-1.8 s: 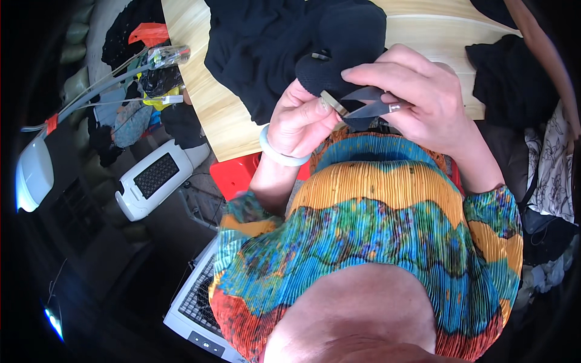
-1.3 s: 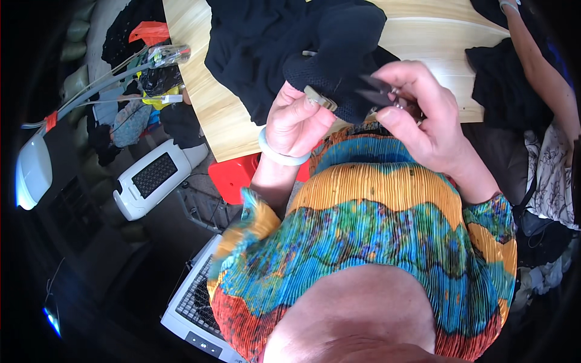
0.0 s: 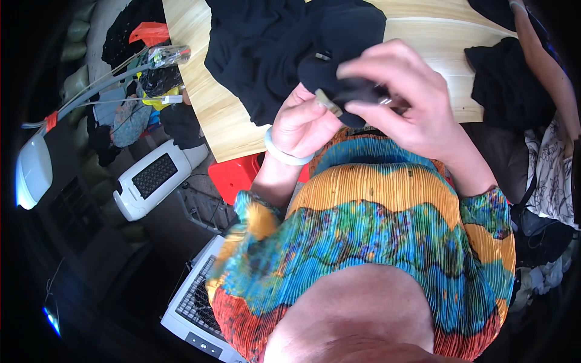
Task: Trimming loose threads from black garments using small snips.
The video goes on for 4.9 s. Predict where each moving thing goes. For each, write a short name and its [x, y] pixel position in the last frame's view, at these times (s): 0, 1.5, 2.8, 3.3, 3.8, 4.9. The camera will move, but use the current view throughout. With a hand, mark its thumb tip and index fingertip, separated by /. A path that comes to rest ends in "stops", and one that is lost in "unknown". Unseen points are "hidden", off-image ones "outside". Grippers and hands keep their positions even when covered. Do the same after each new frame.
small thread snips: [377, 98] [404, 56] [384, 106] [430, 76] [380, 124] [378, 113]
left hand: [318, 106]/[338, 70] [311, 65]/[329, 58] [328, 87]/[339, 73] [316, 120]/[326, 76] [330, 108]/[341, 75] [318, 127]/[318, 80]
right hand: [366, 95]/[362, 62] [380, 63]/[372, 46] [376, 90]/[362, 79] [390, 77]/[395, 56] [382, 104]/[369, 93] [375, 126]/[378, 107]

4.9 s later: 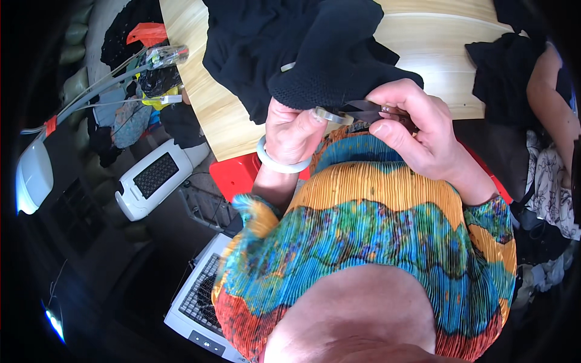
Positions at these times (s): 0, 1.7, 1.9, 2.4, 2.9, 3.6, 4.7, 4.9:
small thread snips: [377, 112] [376, 70] [388, 49] [410, 87] [379, 82] [378, 75] [394, 61] [391, 62]
left hand: [316, 126]/[316, 78] [269, 46]/[312, 25] [295, 52]/[338, 44] [309, 61]/[328, 55] [313, 52]/[318, 51] [313, 57]/[319, 51] [333, 66]/[346, 65] [341, 72]/[350, 72]
right hand: [374, 125]/[376, 105] [361, 87]/[350, 61] [366, 73]/[359, 50] [387, 104]/[395, 59] [374, 98]/[383, 75] [374, 86]/[386, 75] [381, 65]/[378, 41] [375, 71]/[373, 47]

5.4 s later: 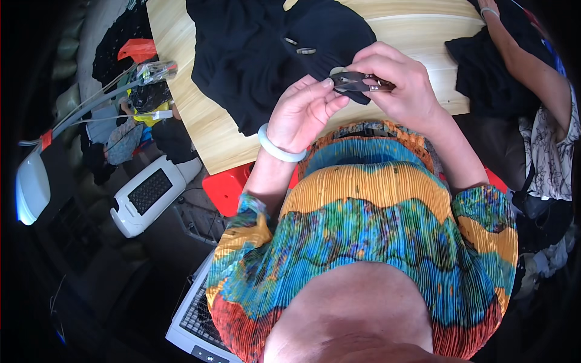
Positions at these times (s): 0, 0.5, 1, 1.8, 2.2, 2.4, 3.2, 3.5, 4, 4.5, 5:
small thread snips: [365, 83] [403, 57] [362, 105] [368, 106] [365, 104] [362, 101] [404, 61] [393, 69] [384, 90] [418, 49] [396, 97]
left hand: [322, 80]/[325, 83] [316, 106]/[329, 82] [316, 86]/[323, 83] [299, 103]/[309, 76] [303, 108]/[308, 71] [304, 107]/[312, 74] [305, 116]/[310, 67] [309, 117]/[323, 72] [308, 111]/[324, 70] [290, 101]/[310, 66] [312, 78]/[327, 73]
right hand: [363, 82]/[354, 68] [386, 59]/[383, 49] [372, 93]/[362, 83] [366, 124]/[368, 95] [364, 116]/[362, 94] [361, 113]/[361, 91] [384, 73]/[391, 38] [370, 70]/[363, 49] [360, 96]/[365, 80] [398, 54]/[397, 47] [377, 87]/[371, 67]

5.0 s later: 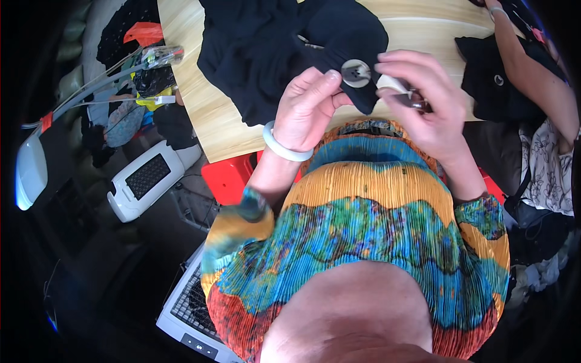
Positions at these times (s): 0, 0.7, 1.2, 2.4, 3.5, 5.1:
small thread snips: [411, 99] [417, 53] [390, 30] [412, 74] [376, 83] hidden
black buttoned knit garment: [289, 56] [282, 56] [296, 51] [308, 59] [305, 60] [372, 138]
left hand: [327, 71]/[343, 67] [378, 100]/[370, 103] [349, 68]/[347, 67] [293, 61]/[298, 46] [319, 73]/[318, 69] unknown
right hand: [393, 87]/[389, 66] [395, 62]/[389, 55] [383, 35]/[387, 23] [400, 82]/[401, 72] [367, 87]/[367, 68] unknown

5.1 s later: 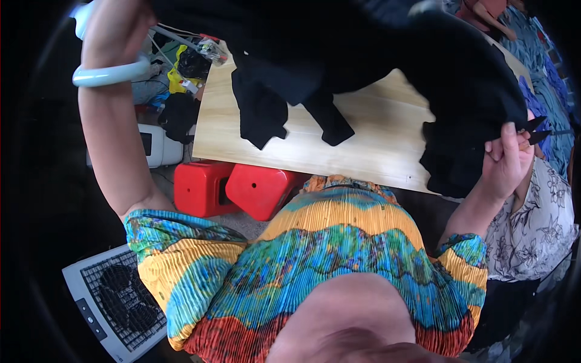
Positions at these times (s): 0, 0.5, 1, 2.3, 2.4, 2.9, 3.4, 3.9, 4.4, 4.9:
small thread snips: [530, 132] [544, 171] outside [372, 177] [373, 178] [383, 210] [371, 288] [359, 330] [338, 343] outside
black buttoned knit garment: [363, 50] [232, 140] outside [340, 41] stops
right hand: [507, 122]/[514, 105] [496, 200]/[495, 185] outside [365, 176]/[367, 176] [365, 177]/[367, 176] [381, 209]/[369, 213] [374, 317]/[371, 311] [359, 326]/[358, 334] [341, 341]/[338, 342] outside

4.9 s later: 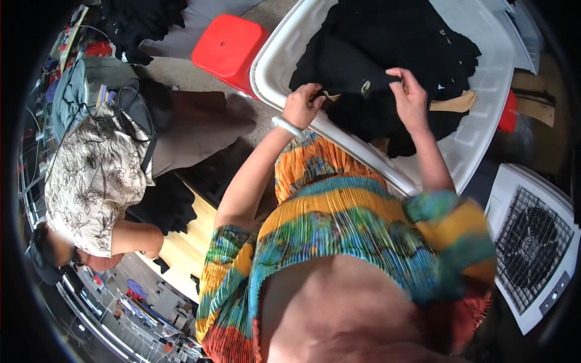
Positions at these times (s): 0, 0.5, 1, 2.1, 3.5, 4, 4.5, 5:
small thread snips: [403, 83] [460, 75] [521, 49] hidden [226, 265] [195, 277] [206, 289] [206, 289]
black buttoned knit garment: [368, 59] [372, 46] [397, 26] [184, 254] [201, 297] [204, 305] [210, 295] [207, 295]
left hand: [323, 99]/[319, 88] [358, 97]/[355, 88] [342, 44]/[341, 44] [203, 356]/[194, 351] [233, 283]/[235, 277] [218, 298]/[215, 294] [220, 303]/[218, 300] [215, 300]/[213, 296]
right hand: [394, 83]/[391, 74] [441, 64]/[434, 47] [508, 30]/[510, 26] [128, 219]/[127, 219] [226, 263]/[223, 269] [206, 282]/[201, 284] stops

